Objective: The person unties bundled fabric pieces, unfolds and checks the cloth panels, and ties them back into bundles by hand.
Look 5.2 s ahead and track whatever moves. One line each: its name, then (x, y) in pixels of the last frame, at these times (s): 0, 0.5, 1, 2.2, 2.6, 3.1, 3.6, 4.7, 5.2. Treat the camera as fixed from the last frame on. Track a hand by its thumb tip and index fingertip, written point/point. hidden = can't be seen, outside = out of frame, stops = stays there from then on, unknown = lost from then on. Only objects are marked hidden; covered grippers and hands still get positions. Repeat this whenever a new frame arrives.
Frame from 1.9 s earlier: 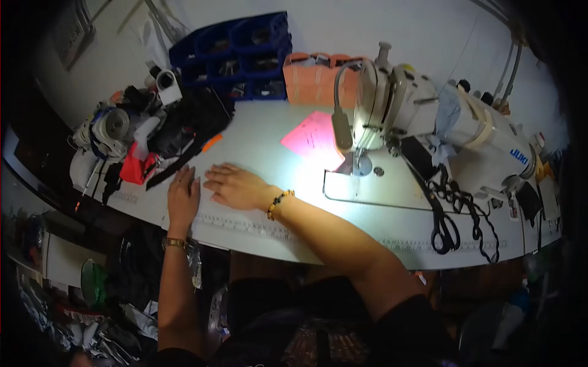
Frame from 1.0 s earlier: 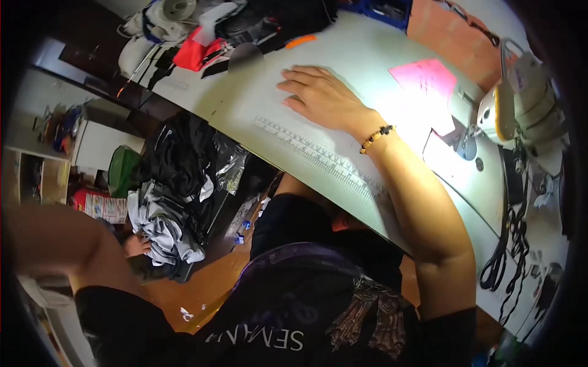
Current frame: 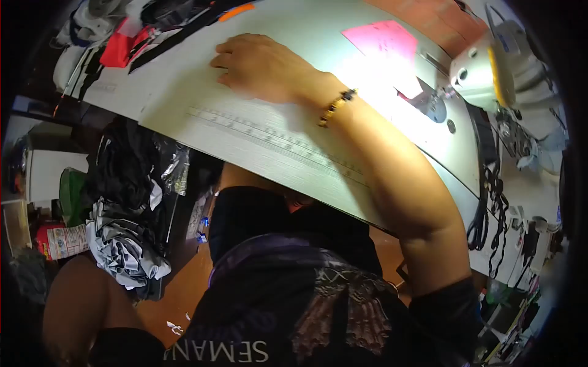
large grey fabric panels with black trim: hidden hidden hidden (147, 168) (90, 130) (227, 70) (225, 75) (288, 101) (274, 100)
white fabric tie strip: hidden hidden hidden (145, 166) (69, 127) (225, 57) (226, 52) (293, 86) (283, 56)
left hand: outside (57, 213)/(56, 201) (94, 231)/(91, 234) (142, 175)/(131, 174) (67, 160)/(76, 144) (223, 116)/(195, 50) (180, 111)/(188, 98) (276, 117)/(261, 90) (270, 121)/(258, 95)
right hand: (223, 79)/(217, 62) (225, 74)/(220, 61) (217, 74)/(213, 65) (212, 66)/(206, 57) (216, 66)/(210, 59) (264, 26)/(263, 19) (255, 31)/(258, 6) (312, 57)/(312, 41) (370, 2)/outside

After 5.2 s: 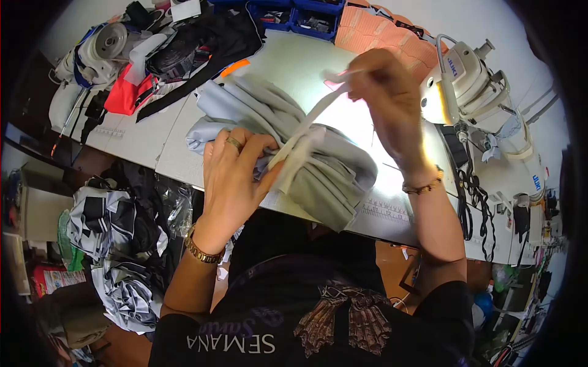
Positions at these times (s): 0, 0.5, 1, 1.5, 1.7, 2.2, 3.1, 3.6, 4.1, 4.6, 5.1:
large grey fabric panels with black trim: (289, 151) (269, 157) (270, 159) (283, 121) (282, 117) (314, 108) (289, 147) (291, 121) (321, 142) (342, 162) (345, 164)
small stack of pale grey fabric pieces: hidden hidden hidden hidden hidden (223, 99) (214, 97) (216, 85) stops
white fabric tie strip: (306, 127) (291, 157) (276, 182) (335, 78) stops
left hand: (280, 166)/(271, 146) (269, 203)/(267, 196) (233, 183)/(231, 168) (241, 152)/(241, 137) (248, 150)/(252, 135) (248, 154)/(254, 141) (244, 145)/(240, 128) (286, 181)/(284, 146) (242, 168)/(232, 143) (243, 145)/(256, 135) (261, 105)/(266, 98)
right hand: (353, 80)/(350, 73) (299, 159)/(292, 134) (273, 182)/(254, 143) (336, 192)/(327, 150) (332, 166)/(313, 147) (374, 51)/(358, 51) (331, 173)/(325, 141) (291, 55)/(293, 49) (422, 199)/(414, 193) (368, 244)/(369, 226) (385, 229)/(395, 223)

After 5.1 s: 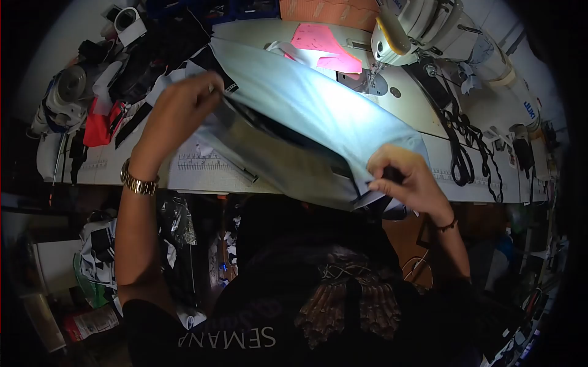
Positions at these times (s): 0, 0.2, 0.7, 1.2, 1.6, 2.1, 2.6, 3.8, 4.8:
large grey fabric panels with black trim: (308, 128) (309, 131) (315, 134) (316, 132) (319, 131) (325, 134) (320, 131) (274, 111) (250, 132)
small stack of pale grey fabric pieces: (170, 84) (170, 84) (170, 84) (170, 84) (170, 84) (170, 84) (170, 84) (170, 84) (205, 94)
left hand: (213, 96)/(216, 88) (232, 74)/(227, 69) (240, 96)/(256, 81) (262, 73)/(264, 61) (267, 64)/(262, 57) (275, 93)/(274, 85) (272, 114)/(275, 110) (251, 116)/(285, 116) (159, 177)/(149, 162)
right hand: (371, 187)/(381, 178) (395, 139)/(405, 138) (411, 98)/(417, 102) (399, 125)/(397, 120) (398, 135)/(402, 134) (409, 111)/(410, 113) (408, 110)/(409, 112) (339, 67)/(319, 24) (255, 102)/(224, 79)

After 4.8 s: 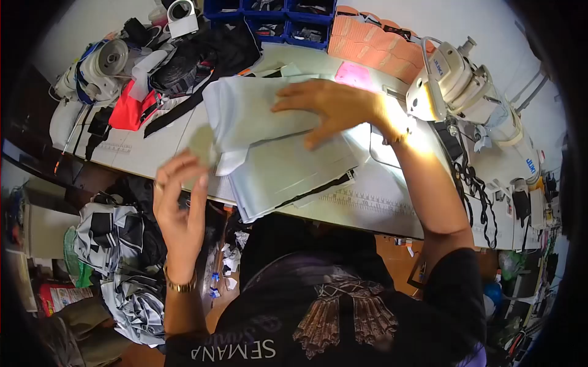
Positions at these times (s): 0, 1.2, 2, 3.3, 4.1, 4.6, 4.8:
large grey fabric panels with black trim: (289, 156) (288, 146) (273, 122) (282, 151) (277, 151) (283, 145) (282, 147)
small stack of pale grey fabric pieces: (253, 110) (185, 126) (183, 115) stops
white fabric tie strip: hidden (336, 99) (346, 101) (350, 96) (362, 97) stops
left hand: (204, 180)/(198, 163) (185, 116)/(171, 93) (242, 131)/(245, 132) (242, 95)/(247, 88) (255, 97)/(252, 76) (259, 103)/(259, 74) (252, 103)/(261, 85)
right hand: (302, 131)/(278, 102) (346, 102)/(342, 92) (342, 127)/(339, 122) (337, 128)/(332, 123) (283, 108)/(276, 96) (296, 109)/(287, 99) (300, 111)/(286, 104)

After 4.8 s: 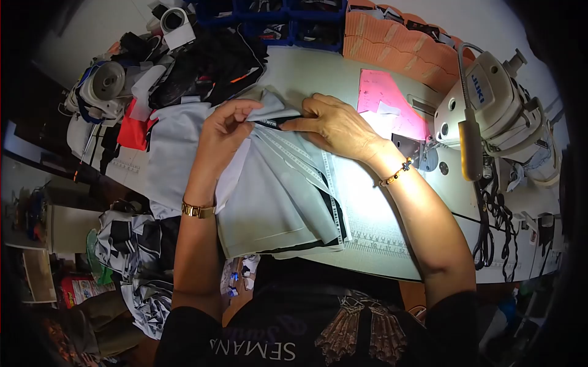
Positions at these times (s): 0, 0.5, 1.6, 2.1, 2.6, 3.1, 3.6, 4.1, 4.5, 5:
large grey fabric panels with black trim: (280, 188) (279, 188) (272, 201) (275, 235) (275, 235) (275, 235) (275, 235) (212, 240) (246, 221) (257, 225)
small stack of pale grey fabric pieces: (175, 151) (175, 151) (175, 151) (135, 130) (302, 133) (289, 161) (289, 161) hidden hidden hidden
white fabric tie strip: (379, 121) (379, 121) (379, 121) (369, 124) (361, 126) (355, 127) (366, 160) (222, 162) (233, 156) (262, 152)
small white fabric patch: (232, 176) (232, 176) (232, 176) (232, 176) (228, 180) (224, 184) (194, 197) hidden hidden hidden
left hand: (252, 127)/(260, 107) (250, 124)/(254, 110) (183, 206)/(175, 166) (95, 141)/(98, 125) (277, 190)/(293, 144) (220, 195)/(211, 186) (184, 178)/(177, 158) (219, 152)/(228, 159) (252, 173)/(253, 163) (259, 183)/(255, 174)
right hand: (307, 134)/(289, 128) (306, 135)/(297, 128) (307, 126)/(309, 114) (330, 113)/(328, 101) (338, 95)/(292, 112) (355, 137)/(358, 121) (382, 162)/(376, 150) (213, 156)/(224, 162) (216, 134)/(228, 141) (253, 139)/(253, 133)

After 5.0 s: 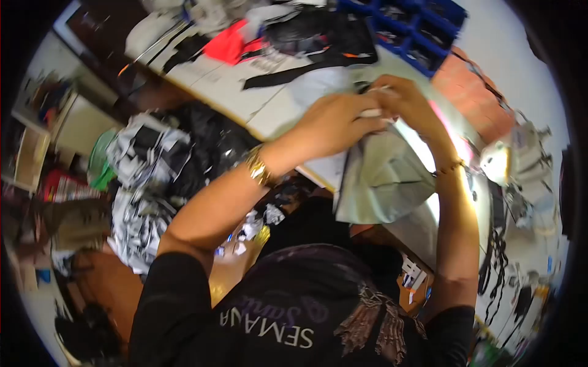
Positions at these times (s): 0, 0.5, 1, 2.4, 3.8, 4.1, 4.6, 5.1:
large grey fabric panels with black trim: (367, 156) (369, 153) (367, 148) (381, 160) (395, 169) (400, 173) (392, 171) (385, 169)
white fabric tie strip: (372, 112) (382, 104) (390, 113) (382, 154) (403, 156) (404, 149) (405, 156) (416, 172)
left hand: (383, 126)/(373, 120) (400, 113)/(399, 123) (401, 122)/(396, 118) (334, 182)/(322, 183) (383, 158)/(389, 147) (390, 160)/(400, 151) (406, 151)/(401, 160) (407, 165)/(402, 165)
right hand: (376, 98)/(370, 96) (397, 130)/(402, 116) (417, 137)/(416, 132) (430, 93)/(424, 106) (406, 122)/(400, 125) (394, 116)/(393, 115) (405, 169)/(415, 162) (434, 185)/(437, 182)

